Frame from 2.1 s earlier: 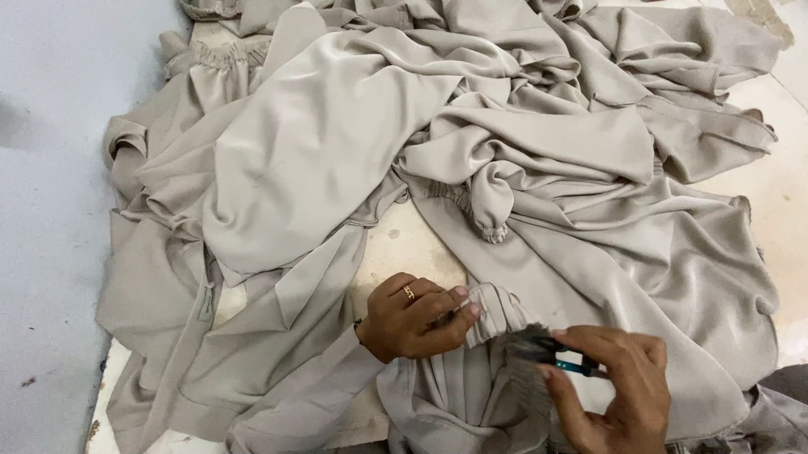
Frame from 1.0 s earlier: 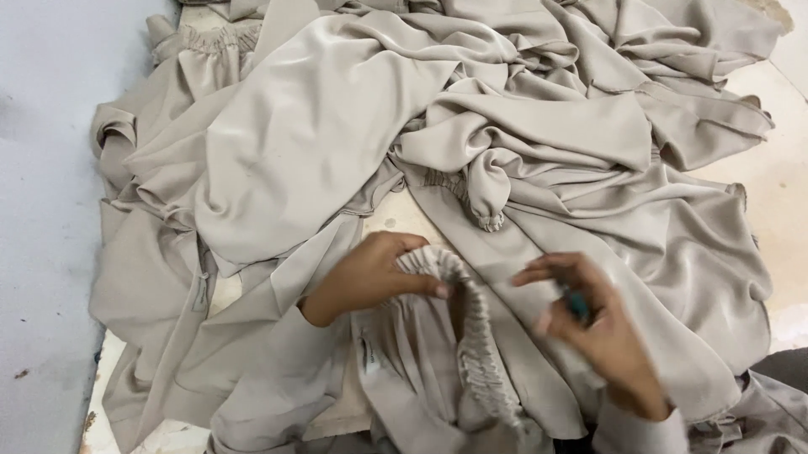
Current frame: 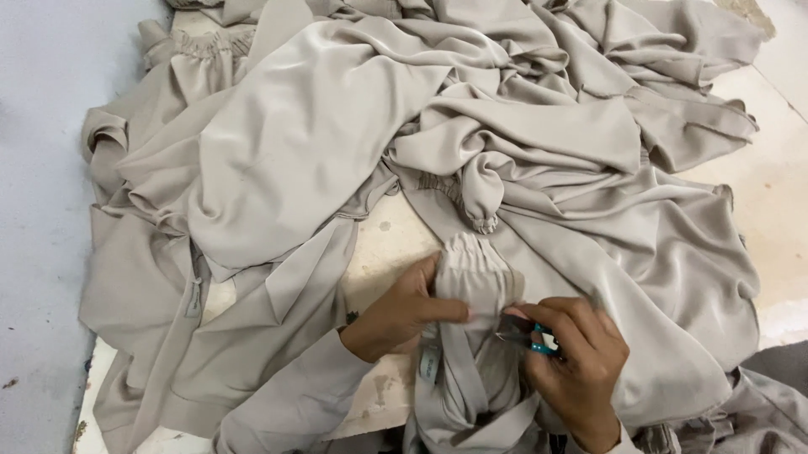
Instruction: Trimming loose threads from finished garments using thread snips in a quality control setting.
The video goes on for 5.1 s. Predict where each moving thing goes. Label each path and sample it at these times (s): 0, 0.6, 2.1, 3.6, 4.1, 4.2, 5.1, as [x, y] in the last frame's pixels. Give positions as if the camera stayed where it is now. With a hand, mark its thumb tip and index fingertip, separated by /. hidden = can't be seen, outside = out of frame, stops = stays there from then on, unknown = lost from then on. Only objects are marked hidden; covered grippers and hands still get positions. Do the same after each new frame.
black and teal thread snips: [530, 337] [539, 295] [560, 313] [558, 316] [669, 269] [663, 267] [584, 202]
beige garment with elastic waistband and zipper: [473, 347] [474, 345] [472, 345] [473, 355] [506, 332] [503, 332] [497, 343]
left hand: [474, 315]/[474, 270] [450, 306]/[468, 248] [454, 315]/[470, 269] [469, 347]/[490, 292] [428, 306]/[447, 299] [427, 287]/[448, 292] [505, 394]/[495, 373]
right hand: [543, 337]/[520, 308] [539, 295]/[542, 272] [541, 307]/[558, 286] [496, 330]/[531, 221] [602, 249]/[632, 204] [597, 248]/[628, 202] [534, 203]/[558, 194]

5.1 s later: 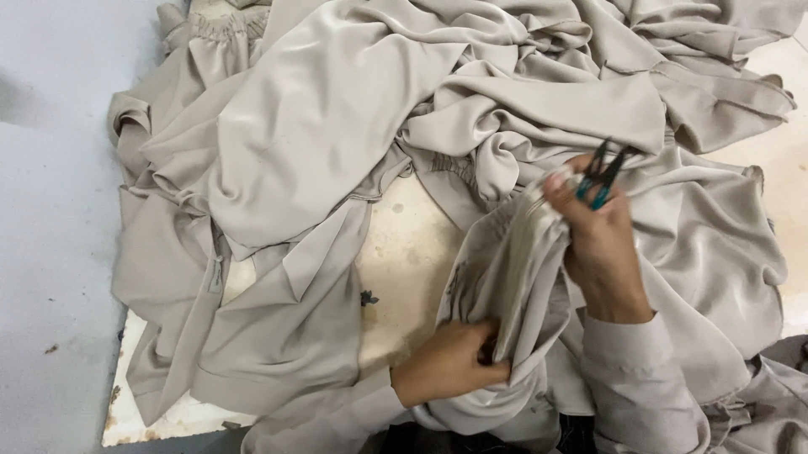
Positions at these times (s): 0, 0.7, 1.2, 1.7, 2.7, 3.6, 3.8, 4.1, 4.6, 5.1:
black and teal thread snips: [598, 180] [592, 260] [547, 260] [512, 289] [517, 321] [587, 266] [582, 255] [564, 298] [550, 290] [517, 308]
beige garment with elastic waistband and zipper: [505, 322] [464, 336] [465, 338] [467, 343] [480, 347] [507, 340] [502, 341] [494, 338] stops
left hand: [512, 372]/[503, 352] [424, 268]/[439, 277] [461, 290]/[448, 280] [466, 297]/[447, 297] [462, 316]/[456, 315] [497, 328]/[484, 310] [492, 328]/[495, 316] [474, 315]/[487, 299] [460, 309]/[474, 285] [467, 313]/[478, 294]
right hand: [546, 181]/[572, 173] [530, 253]/[547, 217] [506, 259]/[531, 225] [495, 287]/[501, 280] [504, 326]/[481, 305] [554, 256]/[555, 253] [551, 249]/[550, 248] [523, 296]/[509, 265] [527, 298]/[539, 279] [504, 293]/[520, 299]

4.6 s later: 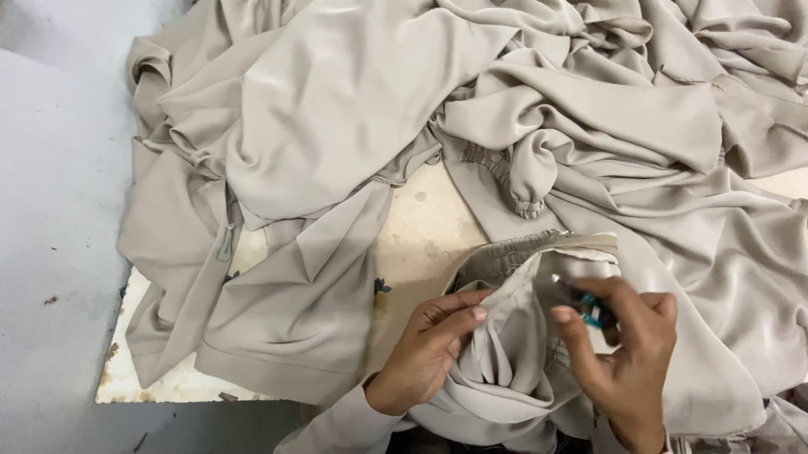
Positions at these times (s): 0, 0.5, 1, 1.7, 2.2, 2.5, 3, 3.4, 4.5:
black and teal thread snips: [583, 305] [546, 320] [596, 297] [676, 282] [694, 243] [563, 312] [601, 441] [566, 334] [540, 345]
beige garment with elastic waistband and zipper: [511, 347] [511, 350] [513, 350] [519, 349] [518, 350] [524, 360] [518, 363] stops
left hand: [482, 311]/[498, 288] [488, 316]/[501, 297] [489, 320]/[498, 303] [475, 319]/[495, 298] [457, 306]/[485, 301] [505, 337]/[493, 312] [495, 323]/[488, 320] [494, 321]/[486, 332] [496, 342]/[477, 335]
right hand: [556, 310]/[572, 292] [534, 302]/[550, 311] [557, 287]/[547, 276] [645, 254]/[640, 271] [656, 215]/[652, 236] [566, 313]/[521, 298] [548, 415]/[546, 400] [557, 340]/[561, 317] [547, 343]/[547, 337]

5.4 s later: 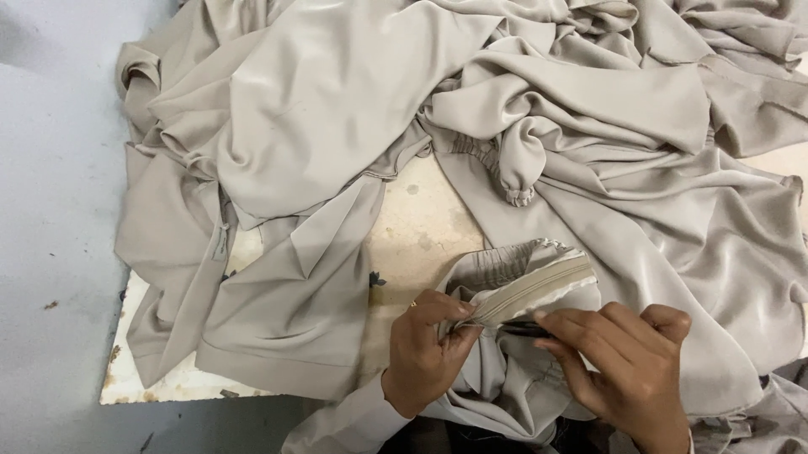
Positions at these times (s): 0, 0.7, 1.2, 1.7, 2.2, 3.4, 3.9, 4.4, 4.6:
black and teal thread snips: [530, 329] [569, 284] [576, 273] [553, 291] [517, 285] [533, 298] [500, 307] stops
beige garment with elastic waistband and zipper: [508, 359] [519, 355] [472, 339] [473, 345] [474, 347] [481, 353] stops
left hand: [481, 318]/[458, 314] [480, 331]/[477, 322] [389, 250]/[393, 264] [440, 275]/[420, 278] [449, 299]/[413, 298] [471, 307]/[433, 306] [461, 306]/[432, 308] [477, 315]/[437, 314] [472, 311]/[433, 313]
right hand: [543, 327]/[543, 318] [583, 276]/[550, 259] [564, 238]/[564, 236] [554, 267]/[539, 255] [511, 282]/[518, 275] [536, 309]/[509, 283] [510, 305]/[508, 293] [515, 304]/[511, 302] [515, 312]/[516, 300]

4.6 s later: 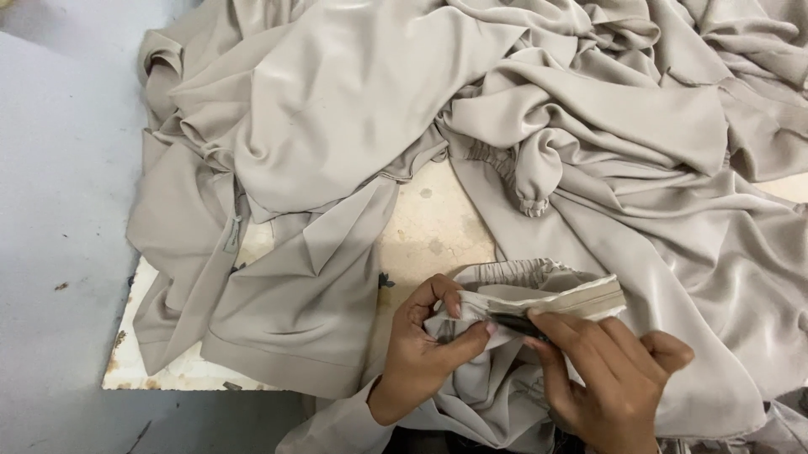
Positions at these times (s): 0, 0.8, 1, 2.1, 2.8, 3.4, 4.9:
black and teal thread snips: [518, 323] [523, 326] [529, 327] [623, 326] [549, 307] [534, 377] [545, 338]
left hand: [491, 320]/[451, 319] [487, 327]/[458, 327] [485, 322]/[453, 326] [488, 328]/[456, 311] [467, 325]/[443, 275] [485, 333]/[502, 333] [498, 334]/[505, 342]
right hand: [535, 324]/[537, 311] [541, 327]/[545, 311] [544, 325]/[547, 312] [596, 320]/[581, 308] [582, 299]/[544, 267] [562, 336]/[537, 331] [555, 336]/[554, 321]

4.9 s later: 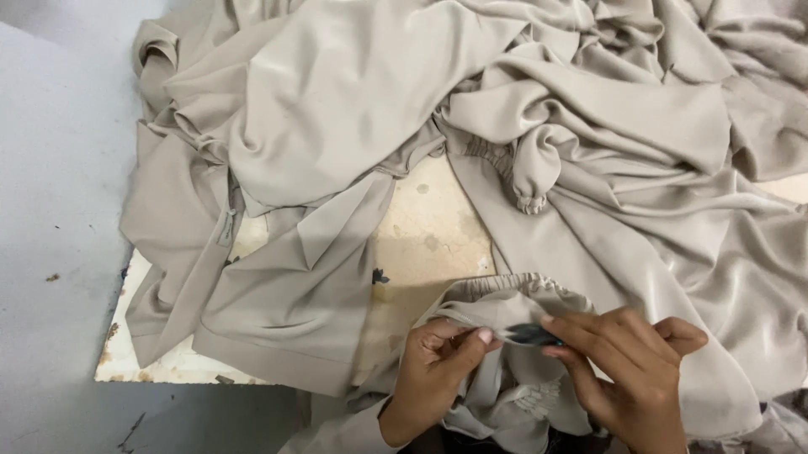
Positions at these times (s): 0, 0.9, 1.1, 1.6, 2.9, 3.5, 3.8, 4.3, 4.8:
black and teal thread snips: [535, 337] [584, 415] [528, 335] [514, 334] [549, 392] [657, 412] [589, 335] [601, 320] [629, 291]
beige garment with elastic waistband and zipper: [508, 363] [502, 371] [503, 367] [506, 369] [491, 369] [506, 366] [504, 371] [511, 379] [520, 370]
left hand: [489, 332]/[497, 341] [489, 334]/[463, 370] [490, 337]/[500, 349] [499, 345]/[479, 377] [485, 336]/[464, 292] [484, 331]/[463, 297] [479, 337]/[490, 333] [513, 353]/[514, 320] [516, 365]/[511, 339]
right hand: [546, 335]/[545, 320] [552, 357]/[537, 368] [548, 333]/[547, 309] [547, 330]/[524, 309] [516, 351]/[521, 342] [615, 368]/[600, 376] [544, 305]/[526, 298] [539, 312]/[525, 315] [564, 273]/[561, 266]

